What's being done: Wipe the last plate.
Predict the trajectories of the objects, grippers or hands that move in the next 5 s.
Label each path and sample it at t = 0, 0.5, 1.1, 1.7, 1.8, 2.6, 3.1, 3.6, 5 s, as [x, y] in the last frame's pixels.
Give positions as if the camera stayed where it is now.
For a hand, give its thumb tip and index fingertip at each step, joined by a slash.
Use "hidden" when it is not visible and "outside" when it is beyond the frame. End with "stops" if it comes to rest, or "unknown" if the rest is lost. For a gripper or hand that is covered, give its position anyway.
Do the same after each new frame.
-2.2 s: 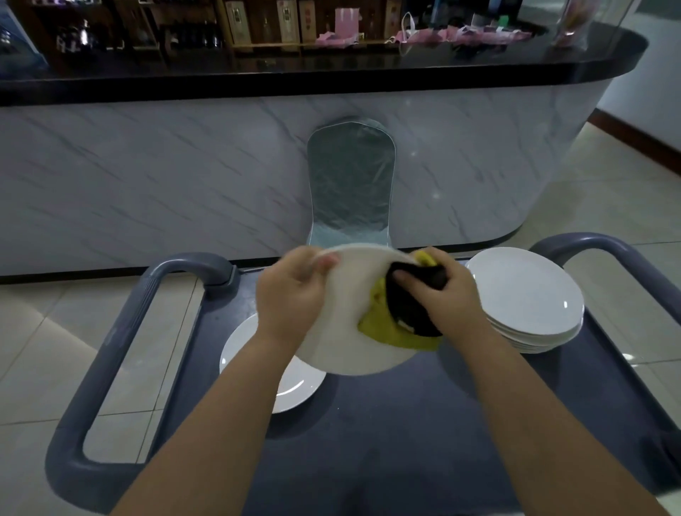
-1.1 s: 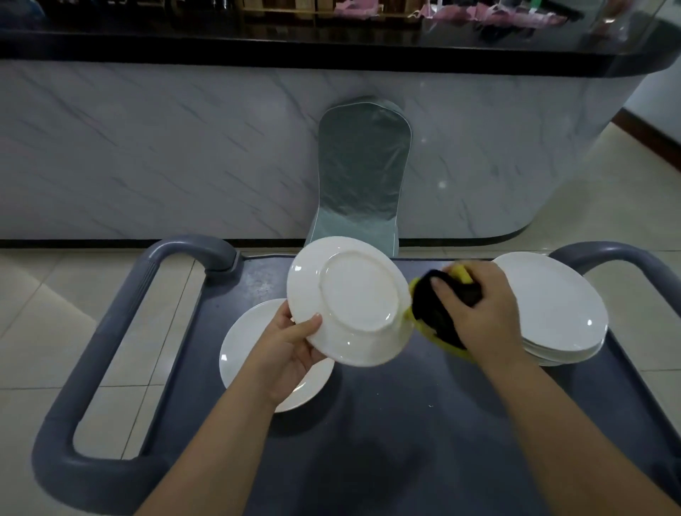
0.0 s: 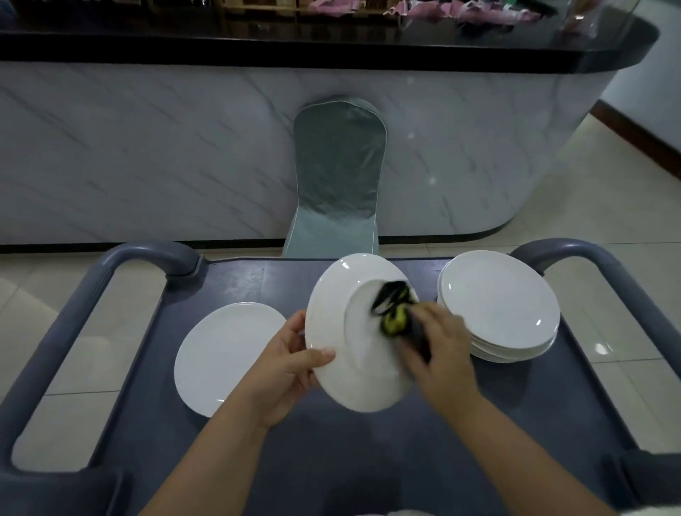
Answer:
black and yellow cloth: [401, 316] [439, 283] [339, 353] [392, 366] [426, 330] [443, 328] [421, 336] [411, 310] [466, 331]
white plate: [363, 332] [406, 346] [399, 349] [378, 325] [372, 320] [369, 330] [369, 350] [379, 353] [391, 339]
left hand: [335, 357]/[335, 316] [391, 378]/[382, 330] [384, 393]/[373, 341] [378, 356]/[361, 327] [379, 352]/[359, 321] [379, 383]/[360, 344] [371, 412]/[357, 363] [386, 419]/[365, 357] [382, 374]/[368, 341]
right hand: [397, 334]/[404, 303] [437, 287]/[441, 262] [356, 378]/[335, 337] [396, 389]/[389, 347] [425, 342]/[423, 310] [437, 334]/[432, 309] [428, 350]/[415, 317] [416, 322]/[408, 288] [460, 335]/[452, 325]

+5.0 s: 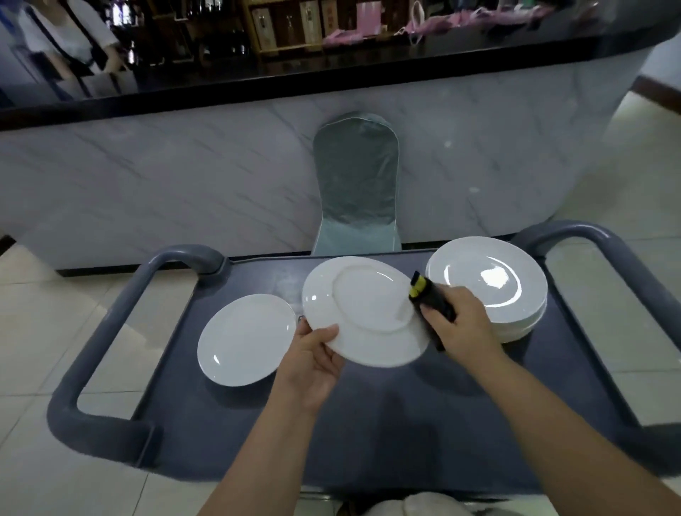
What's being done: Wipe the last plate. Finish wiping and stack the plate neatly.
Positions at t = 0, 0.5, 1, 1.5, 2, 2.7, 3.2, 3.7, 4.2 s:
black and yellow cloth: [430, 300] [452, 278] [549, 317] [595, 341] [503, 322] [283, 342] [291, 349] [289, 331] [275, 329]
white plate: [367, 312] [412, 311] [451, 252] [491, 255] [493, 281] stops
white plate: [248, 339] [248, 339] [248, 339] [248, 339] [248, 339] [248, 339] [234, 343] [206, 323] [250, 355]
left hand: [343, 332]/[334, 306] [383, 339]/[385, 300] [434, 250]/[437, 231] [470, 281]/[501, 271] [460, 300]/[456, 300] [217, 378]/[222, 401] [216, 376]/[221, 382] [187, 304]/[184, 306] [243, 395]/[219, 363]
right hand: [423, 303]/[420, 296] [449, 286]/[451, 265] [541, 324]/[549, 304] [582, 344]/[592, 325] [494, 326]/[504, 309] [278, 348]/[279, 331] [286, 356]/[288, 341] [284, 337]/[290, 321] [268, 339]/[261, 321]

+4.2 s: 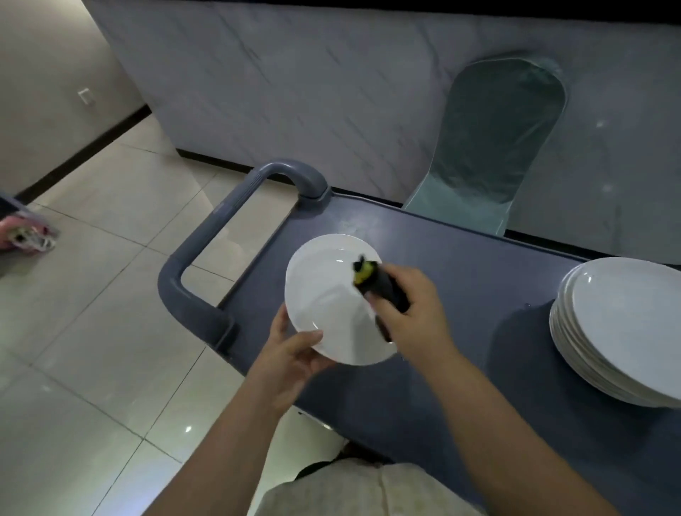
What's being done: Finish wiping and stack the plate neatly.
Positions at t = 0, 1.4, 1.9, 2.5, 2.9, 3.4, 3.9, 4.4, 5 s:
black and yellow cloth: [378, 286] [451, 313] [519, 300] [481, 312] [504, 300] [504, 340] [507, 332] [518, 329] [510, 322]
white plate: [343, 301] [495, 324] [456, 342] [441, 337] [449, 313] [455, 347] [448, 334] [476, 293] [460, 329]
left hand: [325, 337]/[308, 294] [455, 361]/[456, 313] [442, 295]/[435, 300] [426, 277]/[429, 289] [408, 255]/[417, 277] [454, 277]/[439, 288] [476, 283]/[448, 299] [404, 263]/[409, 282] [466, 253]/[461, 265]
right hand: [368, 294]/[365, 271] [461, 338]/[451, 298] [523, 280]/[527, 244] [472, 293]/[489, 270] [494, 273]/[515, 252] [501, 314]/[526, 299] [491, 316]/[512, 294] [531, 302]/[545, 291] [507, 298]/[524, 279]

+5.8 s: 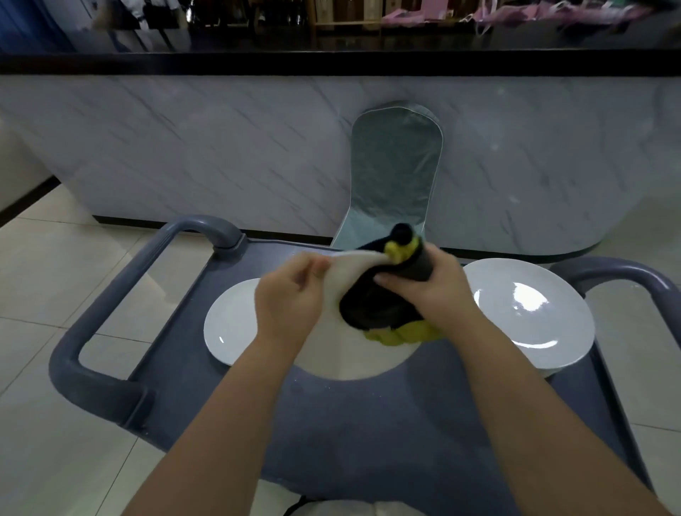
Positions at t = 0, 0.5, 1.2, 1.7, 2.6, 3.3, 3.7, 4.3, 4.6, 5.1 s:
black and yellow cloth: [387, 295] [409, 330] [389, 327] [418, 320] [326, 313] [378, 315] [382, 316] [298, 341] [324, 292] [384, 310]
white plate: [354, 316] [368, 330] [359, 349] [376, 313] [337, 334] [347, 360] [351, 361] [336, 357] [345, 361] [336, 355]
left hand: [320, 256]/[327, 267] [331, 285]/[322, 274] [372, 297]/[353, 307] [322, 324]/[339, 346] [328, 357]/[322, 328] [343, 395]/[327, 357] [350, 405]/[335, 361] [338, 386]/[326, 352] [345, 389]/[328, 350] [320, 379]/[305, 345]
right hand: [376, 279]/[387, 257] [405, 313]/[416, 295] [374, 321]/[378, 289] [412, 309]/[427, 296] [329, 331]/[322, 275] [381, 325]/[376, 291] [394, 331]/[383, 297] [318, 353]/[293, 323] [331, 303]/[314, 277] [381, 302]/[371, 291]

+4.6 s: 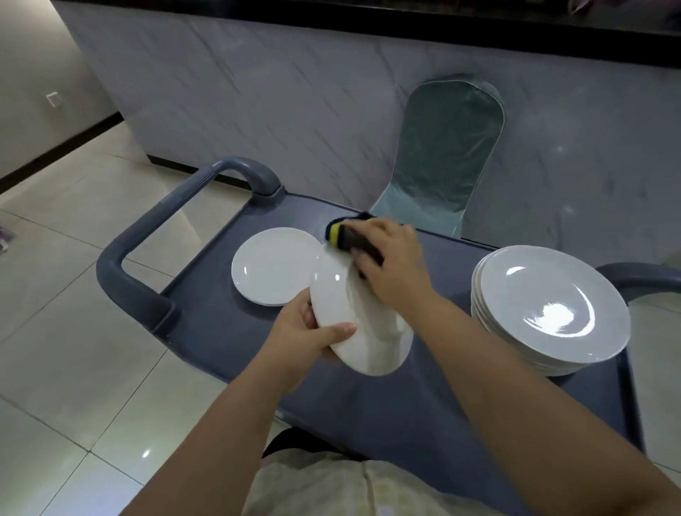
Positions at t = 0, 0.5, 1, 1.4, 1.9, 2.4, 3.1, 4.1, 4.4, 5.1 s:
black and yellow cloth: [352, 238] [407, 269] [377, 315] [408, 282] [360, 319] [361, 306] [389, 272] [329, 291] [421, 273] [396, 243]
white plate: [361, 305] [353, 296] [333, 278] [342, 280] [350, 273] [370, 317] [383, 310] [371, 306] [376, 296] [396, 248]
left hand: [355, 329]/[346, 293] [334, 313]/[325, 283] [323, 297]/[323, 285] [338, 304]/[332, 278] [347, 303]/[343, 282] [355, 328]/[362, 317] [372, 336]/[377, 321] [358, 327]/[360, 300] [354, 307]/[361, 288] [378, 261]/[388, 249]
right hand: [357, 251]/[344, 222] [406, 261]/[398, 249] [378, 341]/[370, 302] [414, 297]/[409, 263] [355, 347]/[348, 308] [373, 325]/[355, 297] [397, 288]/[387, 258] [349, 305]/[324, 294] [420, 268]/[406, 255] [405, 264]/[390, 235]

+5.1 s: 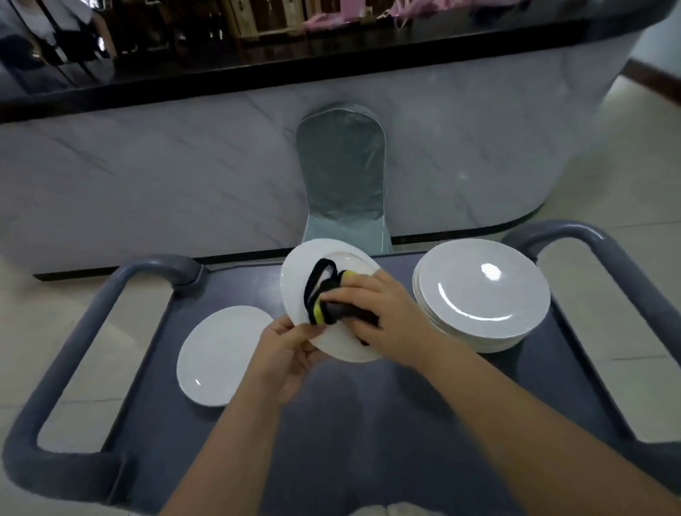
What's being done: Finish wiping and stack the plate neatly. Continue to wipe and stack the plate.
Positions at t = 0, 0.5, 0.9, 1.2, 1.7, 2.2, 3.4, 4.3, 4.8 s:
black and yellow cloth: [334, 302] [401, 308] [593, 333] [616, 343] [534, 347] [291, 331] [264, 364] [178, 366] [191, 334]
white plate: [336, 300] [386, 283] [501, 220] [487, 251] [475, 287] stops
white plate: [222, 354] [222, 354] [222, 354] [222, 354] [222, 354] [222, 354] [200, 348] [207, 358] [228, 352]
left hand: [324, 327]/[329, 313] [357, 296]/[368, 285] [461, 237]/[463, 245] [456, 276]/[477, 265] [444, 326]/[457, 319] [237, 352]/[236, 358] [162, 356]/[159, 365] [178, 403]/[175, 360] [196, 398]/[192, 349]
right hand: [350, 319]/[325, 296] [418, 328]/[399, 294] [594, 336]/[589, 308] [618, 336]/[617, 310] [535, 352]/[535, 324] [295, 338]/[290, 316] [265, 370]/[260, 348] [183, 374]/[181, 346] [200, 357]/[187, 329]

